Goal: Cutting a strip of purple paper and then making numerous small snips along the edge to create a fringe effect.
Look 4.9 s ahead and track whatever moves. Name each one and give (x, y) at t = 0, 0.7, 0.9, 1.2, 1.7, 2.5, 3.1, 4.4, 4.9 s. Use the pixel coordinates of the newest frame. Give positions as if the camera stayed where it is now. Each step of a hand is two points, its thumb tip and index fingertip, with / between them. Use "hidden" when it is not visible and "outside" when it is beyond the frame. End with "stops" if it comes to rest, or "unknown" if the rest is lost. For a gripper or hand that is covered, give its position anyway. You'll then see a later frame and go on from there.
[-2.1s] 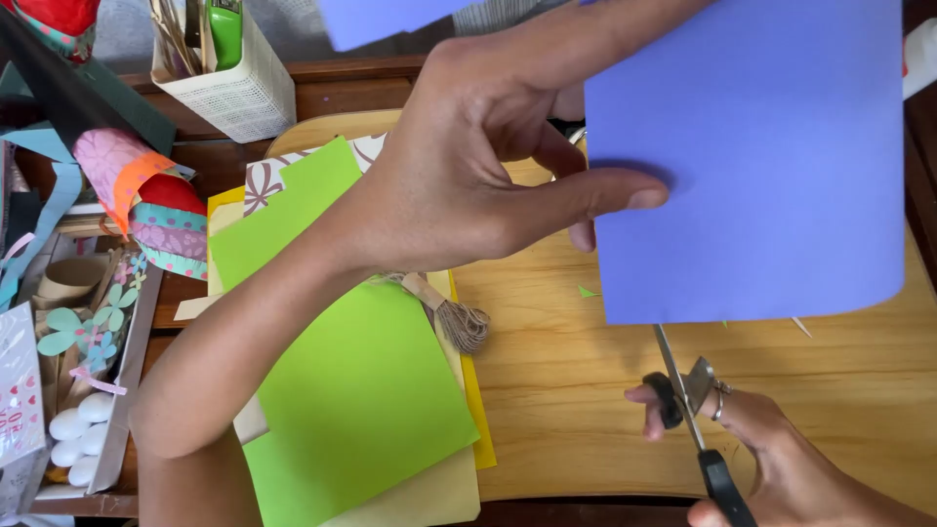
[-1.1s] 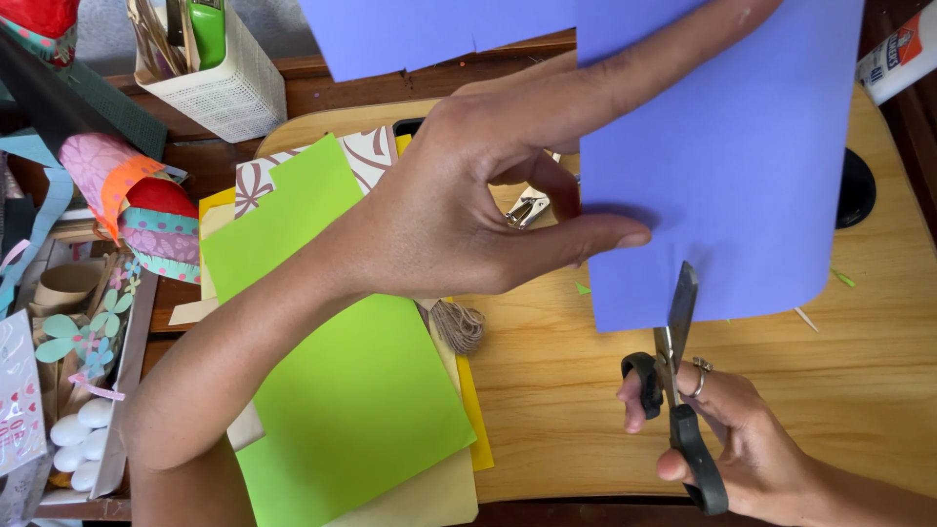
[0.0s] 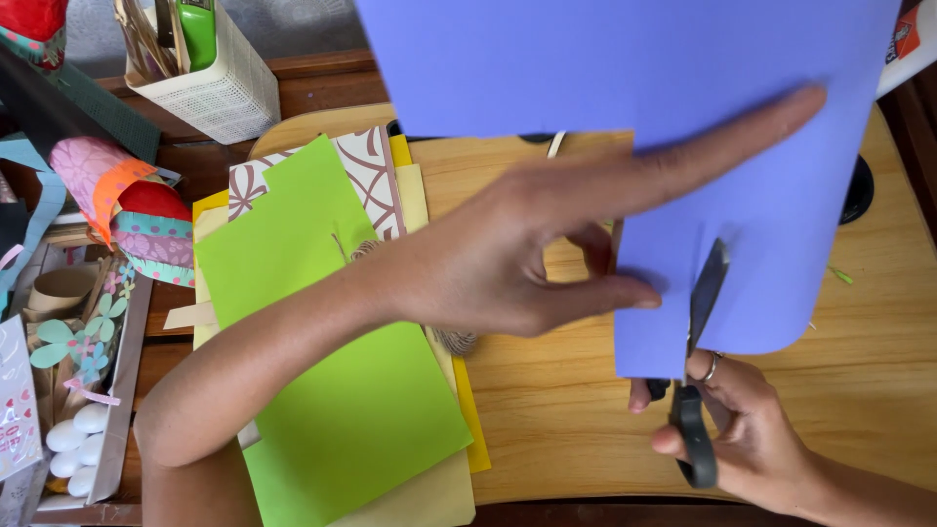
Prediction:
large purple paper sheet: (674, 88) (661, 80) (634, 104) (619, 103) (617, 90) (643, 122) (632, 131) (689, 83) (716, 118)
black-handled scissors: (688, 366) (682, 357) (712, 372) (684, 355) (656, 354) (645, 347) (654, 348) (744, 369) (749, 366)
left hand: (649, 277)/(773, 109) (703, 241)/(748, 60) (698, 248)/(713, 69) (680, 244)/(702, 84) (630, 268)/(625, 110) (594, 317)/(527, 182) (616, 317)/(605, 200) (624, 298)/(678, 144) (598, 304)/(690, 205)
right hand: (657, 441)/(644, 406) (647, 430)/(649, 397) (661, 434)/(631, 395) (655, 440)/(643, 417) (685, 465)/(627, 442) (640, 426)/(599, 376) (621, 413)/(603, 381) (799, 489)/(668, 401) (773, 462)/(706, 372)

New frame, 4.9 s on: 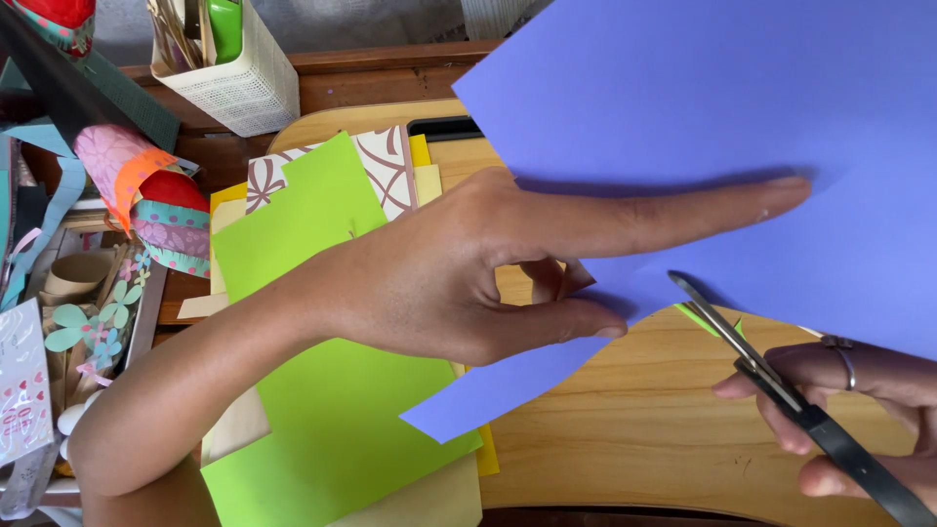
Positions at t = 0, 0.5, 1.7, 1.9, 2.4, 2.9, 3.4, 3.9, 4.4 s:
large purple paper sheet: (747, 132) (748, 135) (478, 135) (362, 170) (350, 212) stops
black-handled scissors: (769, 381) (769, 370) (695, 363) (638, 398) (675, 215) (761, 379) (774, 340) stops
narrow purple paper strip: hidden (539, 371) (302, 210) (220, 258) (175, 349) (551, 276) (646, 251) (656, 279) (669, 283)
rolled green paper stem: (697, 319) (697, 319) (697, 319) (613, 343) (654, 216) (702, 184) stops
left hand: (633, 313)/(736, 219) (648, 328)/(759, 249) (327, 107)/(301, 44) (238, 180)/(197, 105) (183, 291)/(176, 192) (538, 266)/(512, 129) (626, 239)/(620, 226) (611, 289)/(589, 298) (618, 280)/(589, 289)
right hand: (789, 479)/(723, 384) (789, 463)/(727, 378) (721, 394)/(708, 336) (668, 388)/(650, 364) (714, 242)/(709, 198) (827, 367)/(810, 351) (711, 298)/(706, 286) (734, 308)/(713, 286) (726, 297)/(725, 265)

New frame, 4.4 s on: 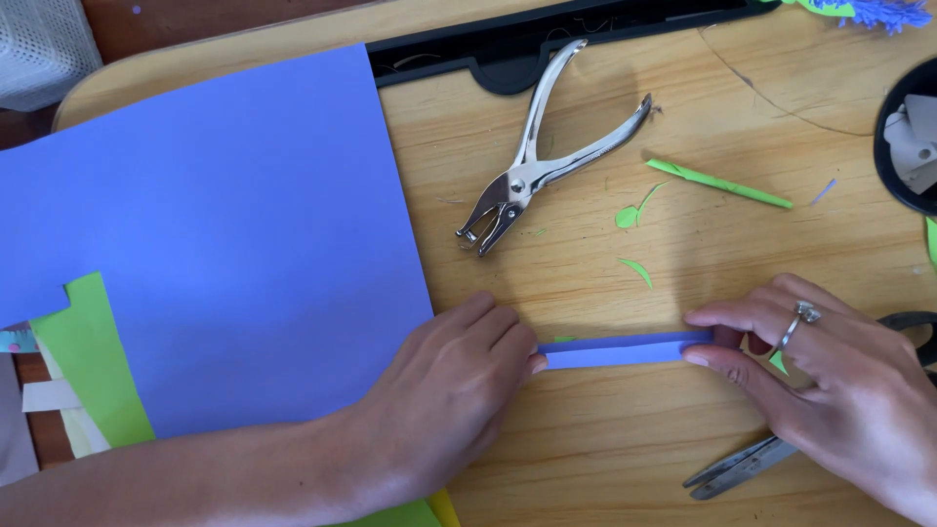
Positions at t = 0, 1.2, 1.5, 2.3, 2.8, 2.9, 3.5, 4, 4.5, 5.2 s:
narrow purple paper strip: (615, 351) (649, 338) (654, 325) (657, 346) (686, 328) (682, 322) (658, 308) (659, 304) (694, 280) (683, 321)
left hand: (546, 359)/(511, 371) (669, 390)/(637, 308) (667, 348)/(671, 352) (678, 344)/(694, 350) (681, 367)/(679, 386) (682, 359)/(680, 379) (669, 330)/(681, 336) (667, 354)/(636, 379) (667, 391)/(656, 404) (689, 363)/(694, 374)
right hand: (693, 357)/(690, 313) (676, 326)/(662, 306) (681, 313)/(669, 294) (700, 278)/(680, 284) (736, 249)/(711, 261) (724, 259)/(713, 246) (662, 303)/(660, 296) (661, 300)/(668, 283) (697, 276)/(708, 263) (684, 331)/(683, 322)

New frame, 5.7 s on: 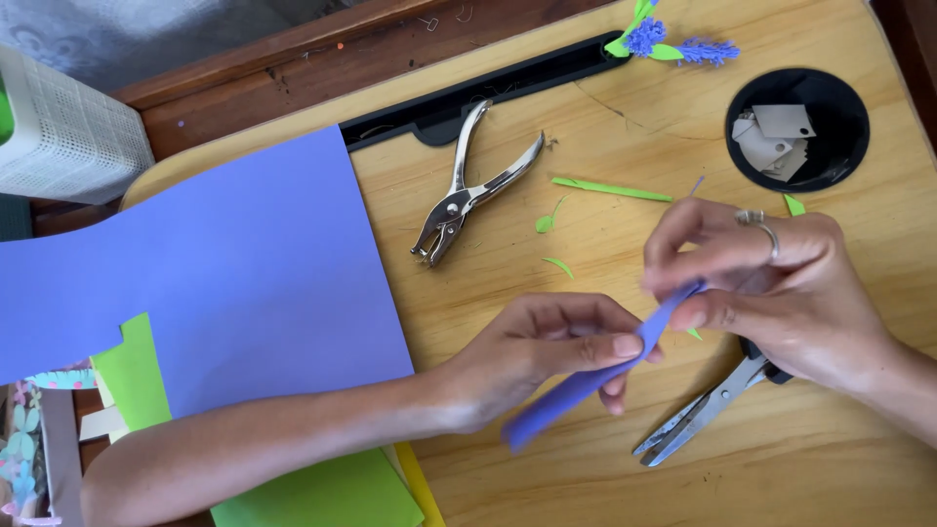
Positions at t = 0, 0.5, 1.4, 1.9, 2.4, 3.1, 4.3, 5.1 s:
black-handled scissors: (731, 389) (731, 389) (731, 389) (731, 389) (731, 389) (747, 380) (632, 318) (636, 327)
narrow purple paper strip: (615, 366) (616, 329) (638, 352) (608, 344) (603, 335) (539, 286) (431, 300) (432, 306)
left hand: (630, 349)/(650, 362) (618, 356)/(626, 361) (617, 392)/(634, 338) (604, 366)/(595, 398) (610, 362)/(580, 375) (576, 280)/(582, 294) (506, 282)/(526, 338) (503, 283)/(519, 346)
right hand: (673, 324)/(659, 288) (652, 269)/(652, 262) (621, 304)/(617, 285) (659, 286)/(657, 268) (624, 316)/(618, 327) (831, 363)/(762, 331) (634, 412)/(596, 332) (637, 427)/(589, 329)

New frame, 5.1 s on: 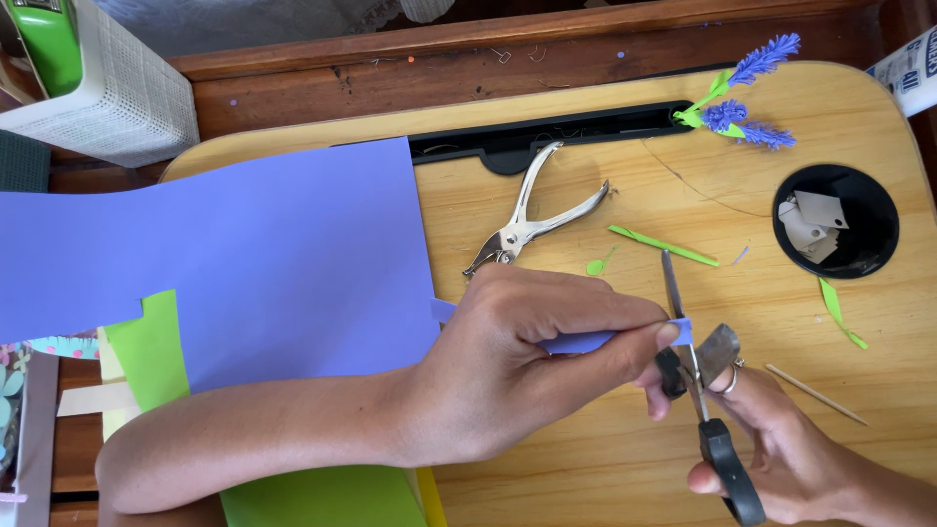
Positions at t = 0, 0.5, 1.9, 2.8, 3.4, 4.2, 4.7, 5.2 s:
narrow purple paper strip: (575, 341) (580, 348) (578, 348) (582, 352) stops
left hand: (674, 334)/(661, 393) (672, 343)/(670, 389) (664, 340)/(668, 368) (669, 341)/(671, 377) (669, 342)/(668, 376) (673, 350)/(671, 367) (667, 341)/(667, 379) (672, 343)/(676, 365)
right hand: (700, 480)/(643, 374) (667, 448)/(647, 367) (669, 446)/(652, 343) (672, 457)/(650, 366) (685, 471)/(645, 386) (676, 468)/(645, 381) (661, 453)/(648, 393) (691, 482)/(647, 385)

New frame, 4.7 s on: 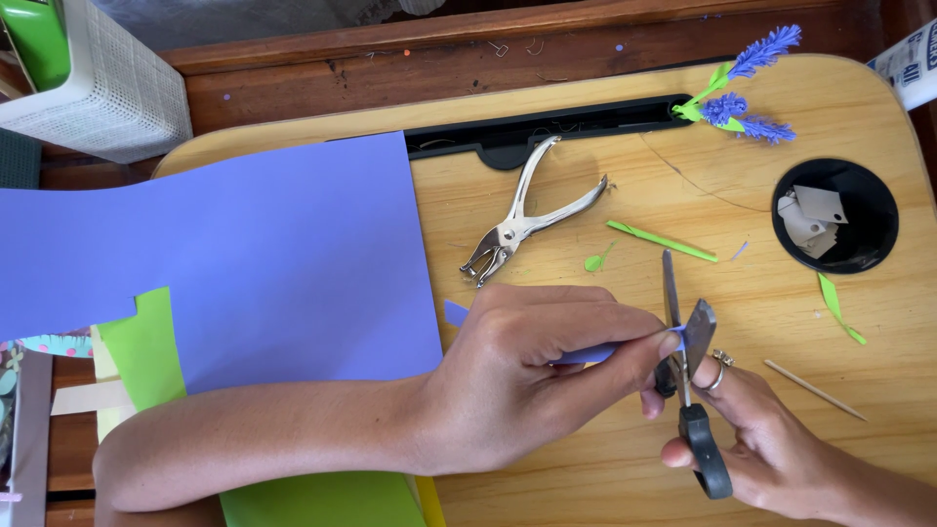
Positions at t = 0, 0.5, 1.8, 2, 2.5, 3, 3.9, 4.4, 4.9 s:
left hand: (666, 340)/(666, 378) (671, 341)/(675, 364) (674, 346)/(681, 369) (671, 342)/(677, 366) (671, 343)/(677, 367) (671, 347)/(679, 364) (667, 341)/(678, 358) stops
right hand: (659, 451)/(646, 390) (690, 480)/(645, 383) (683, 468)/(650, 396) (685, 469)/(645, 393) (663, 451)/(647, 383) (667, 456)/(646, 389) (659, 449)/(641, 373) (672, 469)/(646, 383) (658, 448)/(645, 379)

